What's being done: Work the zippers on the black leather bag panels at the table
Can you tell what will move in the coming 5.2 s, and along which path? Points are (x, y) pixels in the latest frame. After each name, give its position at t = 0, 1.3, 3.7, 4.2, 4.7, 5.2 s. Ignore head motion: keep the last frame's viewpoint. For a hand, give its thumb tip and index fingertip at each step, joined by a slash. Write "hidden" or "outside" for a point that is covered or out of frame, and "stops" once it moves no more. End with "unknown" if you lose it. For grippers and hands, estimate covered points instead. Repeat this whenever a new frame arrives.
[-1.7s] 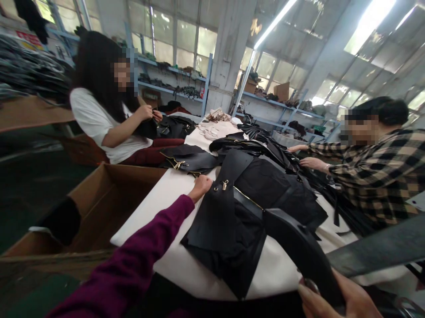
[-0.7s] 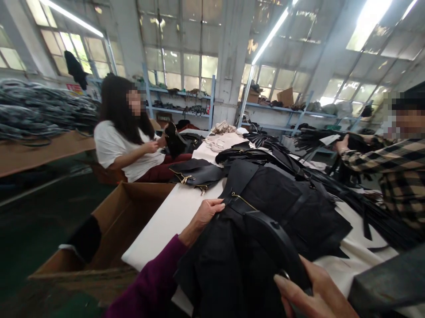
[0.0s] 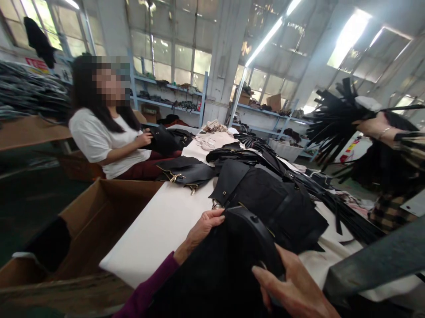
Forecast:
black curved handheld tool: (258, 238) hidden outside (272, 296) (275, 268) (287, 309)
black leather zippered bag panel: (212, 269) (218, 277) (227, 231) (223, 227) (220, 230) (233, 234)
left hand: (227, 217)/(233, 211) (253, 239)/(256, 226) (224, 300)/(230, 311) (222, 286)/(224, 296) (220, 291)/(223, 302) (216, 289)/(220, 292)

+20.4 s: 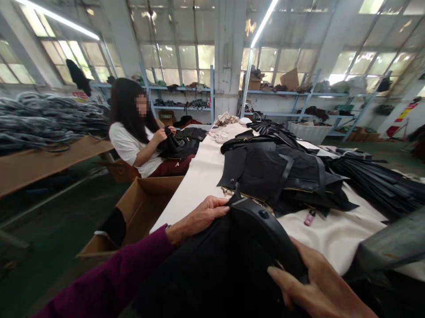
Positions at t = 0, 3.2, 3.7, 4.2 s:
black leather zippered bag panel: (203, 269) (201, 201) (202, 199) (200, 202)
left hand: (234, 209)/(243, 211) (212, 226)/(218, 218) (211, 225)/(216, 215) (211, 230)/(217, 221)

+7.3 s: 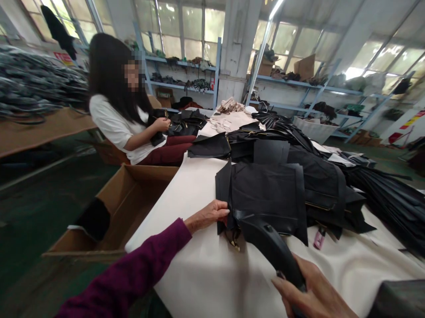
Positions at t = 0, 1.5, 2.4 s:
black curved handheld tool: (272, 247) (338, 283) (321, 257)
black leather zippered bag panel: (262, 196) (255, 204) (248, 202)
left hand: (233, 212)/(230, 219) (277, 215)/(278, 216) (272, 215)/(275, 216)
right hand: (272, 276)/(277, 281) (339, 313)/outside (325, 276)/(332, 288)

